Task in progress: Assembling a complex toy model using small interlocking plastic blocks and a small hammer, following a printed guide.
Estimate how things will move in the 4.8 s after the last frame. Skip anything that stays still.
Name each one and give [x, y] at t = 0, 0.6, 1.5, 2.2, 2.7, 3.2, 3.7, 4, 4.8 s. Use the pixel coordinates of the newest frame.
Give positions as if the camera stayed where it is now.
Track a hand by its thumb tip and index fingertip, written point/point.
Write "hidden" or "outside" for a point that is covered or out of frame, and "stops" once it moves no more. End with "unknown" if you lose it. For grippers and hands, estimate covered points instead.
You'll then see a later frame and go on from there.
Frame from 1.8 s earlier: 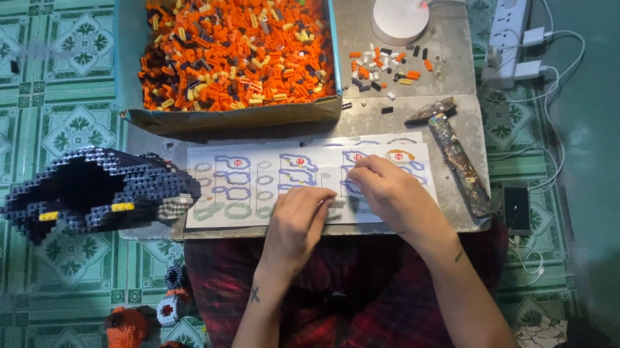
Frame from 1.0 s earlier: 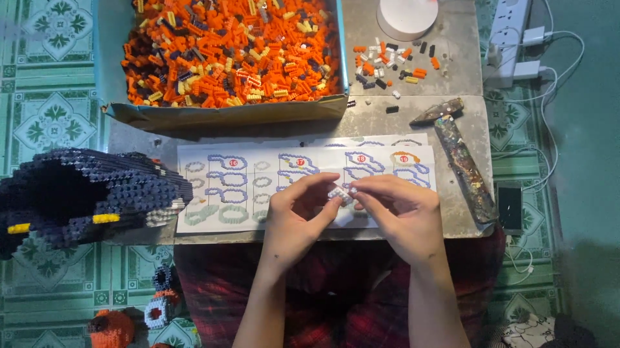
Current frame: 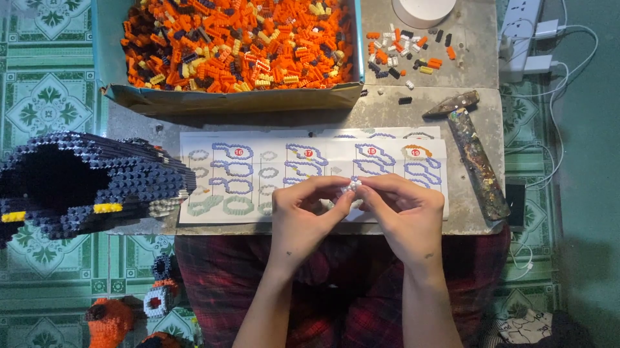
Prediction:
small paint-speckled hammer: [472, 151] [472, 151] [472, 151] [473, 149] [409, 194] [396, 200] [402, 204] [456, 174] [465, 170]
small white block plate: [353, 186] [352, 186] [356, 190] [352, 175] [352, 177] [349, 178] [351, 176] [350, 178] [336, 182]
left hand: [355, 196]/[351, 183] [356, 194]/[350, 182] [351, 200]/[351, 189] [353, 188]/[348, 165] [351, 193]/[349, 167] [349, 193]/[348, 167] [352, 191]/[347, 168] [351, 192]/[343, 171] [355, 195]/[339, 171]
right hand: [362, 189]/[360, 181] [361, 191]/[360, 183] [356, 190]/[359, 184] [478, 185]/[493, 153] [431, 243]/[426, 201] [421, 246]/[415, 206] [422, 250]/[418, 211] [467, 217]/[463, 179] [420, 86]/[410, 78]

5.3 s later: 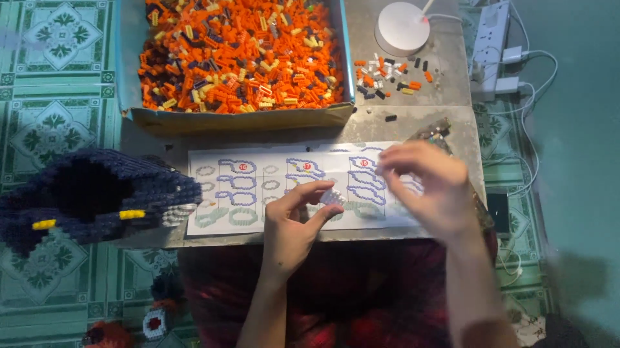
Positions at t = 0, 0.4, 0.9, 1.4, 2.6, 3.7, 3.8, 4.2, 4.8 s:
small white block plate: [331, 198] [341, 222] [346, 228] [346, 231] [356, 240] stops
tiny white brick: [380, 170] [360, 221] hidden hidden hidden hidden hidden hidden hidden
left hand: [348, 213]/[334, 185] [347, 236]/[343, 205] [354, 244]/[348, 217] [355, 246]/[348, 221] [364, 252]/[361, 235] [363, 260]/[358, 232] stops
right hand: [382, 168]/[378, 161] [364, 232]/[368, 219] [364, 242]/[365, 227] [361, 242]/[363, 229] [372, 253]/[373, 238] stops

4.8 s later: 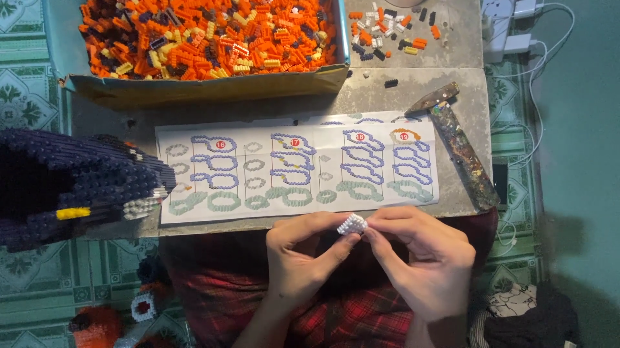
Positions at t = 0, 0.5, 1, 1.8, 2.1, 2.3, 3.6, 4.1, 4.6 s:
small white block plate: [352, 225] [355, 225] [352, 227] [353, 216] [351, 211] [351, 210] [345, 226] stops
left hand: [356, 245]/[354, 218] [357, 243]/[354, 218] [360, 242]/[357, 221] [360, 234]/[354, 210] [357, 228]/[349, 199] [354, 227]/[349, 198] [348, 244]/[340, 215] stops
right hand: [368, 241]/[370, 227] [370, 239]/[372, 226] [370, 240]/[372, 225] [368, 229]/[372, 214] [365, 220]/[369, 206] [365, 221]/[368, 204] [370, 240]/[370, 224] [366, 236]/[367, 220] [364, 232]/[366, 218]

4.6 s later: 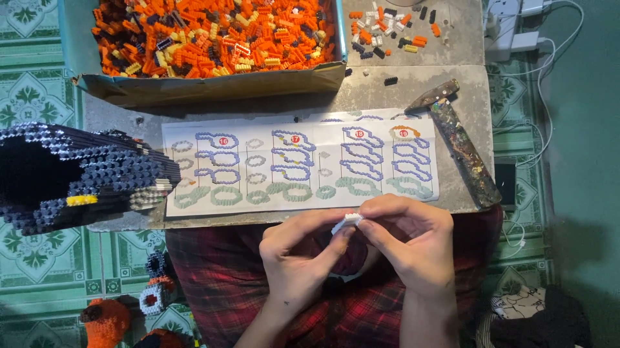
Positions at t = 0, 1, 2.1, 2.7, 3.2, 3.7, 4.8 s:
small paint-speckled hammer: [460, 140] [460, 140] [458, 146] [436, 156] [374, 198] [418, 167] [464, 146]
small white block plate: [346, 223] [344, 225] [323, 181] [320, 181] [319, 177] [319, 181] [379, 176]
white, orange and navy block model part: [155, 287] [155, 287] [155, 287] [155, 287] [155, 287] [155, 287] [122, 308]
left hand: [350, 237]/[344, 212] [346, 235]/[346, 210] [308, 195]/[311, 168] [317, 191]/[312, 175] [318, 189]/[314, 172] [319, 191]/[311, 169] [145, 313]/[101, 311]
right hand: [364, 229]/[367, 215] [359, 226]/[364, 214] [464, 185]/[484, 159] [447, 211]/[451, 164] [407, 244]/[394, 206] [448, 207]/[440, 175] [370, 188]/[376, 164]

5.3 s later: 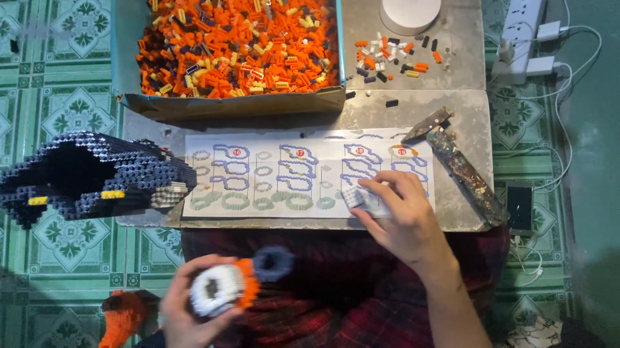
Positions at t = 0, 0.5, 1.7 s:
small white block plate: [355, 197] [358, 204] [329, 272]
white, orange and navy block model part: [235, 283] [310, 267] [327, 277]
left hand: [242, 311]/[213, 262] [317, 296]/[299, 242] [349, 309]/[333, 248]
right hand: [356, 214]/[361, 183] [363, 213]/[354, 193] [343, 304]/[336, 275]

